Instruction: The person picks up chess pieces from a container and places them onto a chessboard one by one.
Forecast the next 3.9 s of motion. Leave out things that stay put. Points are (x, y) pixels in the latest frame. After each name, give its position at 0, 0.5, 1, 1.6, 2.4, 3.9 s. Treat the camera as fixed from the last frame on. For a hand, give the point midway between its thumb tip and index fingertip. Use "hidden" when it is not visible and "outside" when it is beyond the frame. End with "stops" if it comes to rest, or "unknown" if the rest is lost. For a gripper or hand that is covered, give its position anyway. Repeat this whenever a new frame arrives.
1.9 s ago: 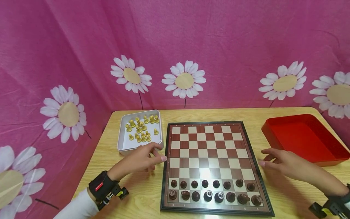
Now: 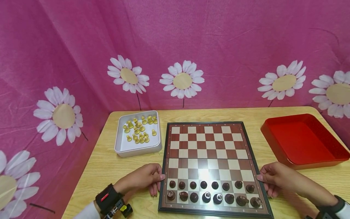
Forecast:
left hand: (167, 175) (166, 174) (166, 174) (166, 175) (161, 164) (131, 126)

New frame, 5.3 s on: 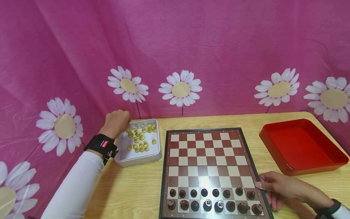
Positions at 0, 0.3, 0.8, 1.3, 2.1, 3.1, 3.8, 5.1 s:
cream chess rook: (130, 122) (141, 124) (161, 126) (172, 132) (175, 136) stops
left hand: (133, 121) (144, 120) (165, 122) (176, 129) (178, 132) (167, 122) (139, 117) (135, 131)

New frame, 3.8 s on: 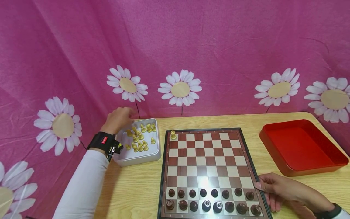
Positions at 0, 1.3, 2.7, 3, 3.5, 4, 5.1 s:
cream chess knight: (129, 133) (130, 133) (141, 122) (148, 122) (159, 121) (169, 122) (182, 132)
left hand: (139, 117) (134, 130) (142, 119) (151, 117) (163, 117) (173, 119) (184, 128)

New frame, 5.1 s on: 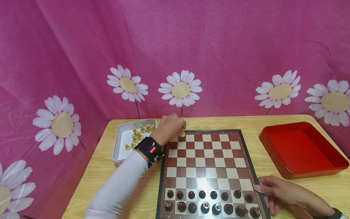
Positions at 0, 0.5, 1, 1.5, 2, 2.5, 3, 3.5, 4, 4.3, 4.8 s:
left hand: (184, 128) (184, 131) (184, 131) (187, 130) (180, 123) (158, 121) (144, 125) (138, 132) (138, 135) stops

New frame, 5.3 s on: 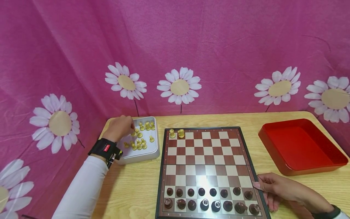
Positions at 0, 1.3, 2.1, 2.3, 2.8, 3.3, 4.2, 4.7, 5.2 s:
cream chess bishop: (134, 133) (152, 123) (173, 122) (177, 124) (185, 127) (189, 130) (190, 134) stops
left hand: (137, 129) (156, 120) (176, 118) (181, 119) (189, 122) (192, 126) (190, 130) (191, 130) (189, 125)

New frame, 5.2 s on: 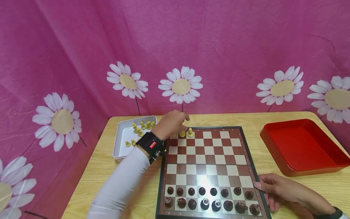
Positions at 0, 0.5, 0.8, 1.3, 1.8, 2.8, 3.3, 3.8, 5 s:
tall cream chess king: (136, 128) (136, 128) (136, 128) (136, 128) (136, 128) (136, 128) (136, 128) (135, 120) (170, 114)
left hand: (190, 125) (176, 119) (165, 117) (149, 118) (142, 120) (140, 124) (139, 124) (139, 117) (172, 112)

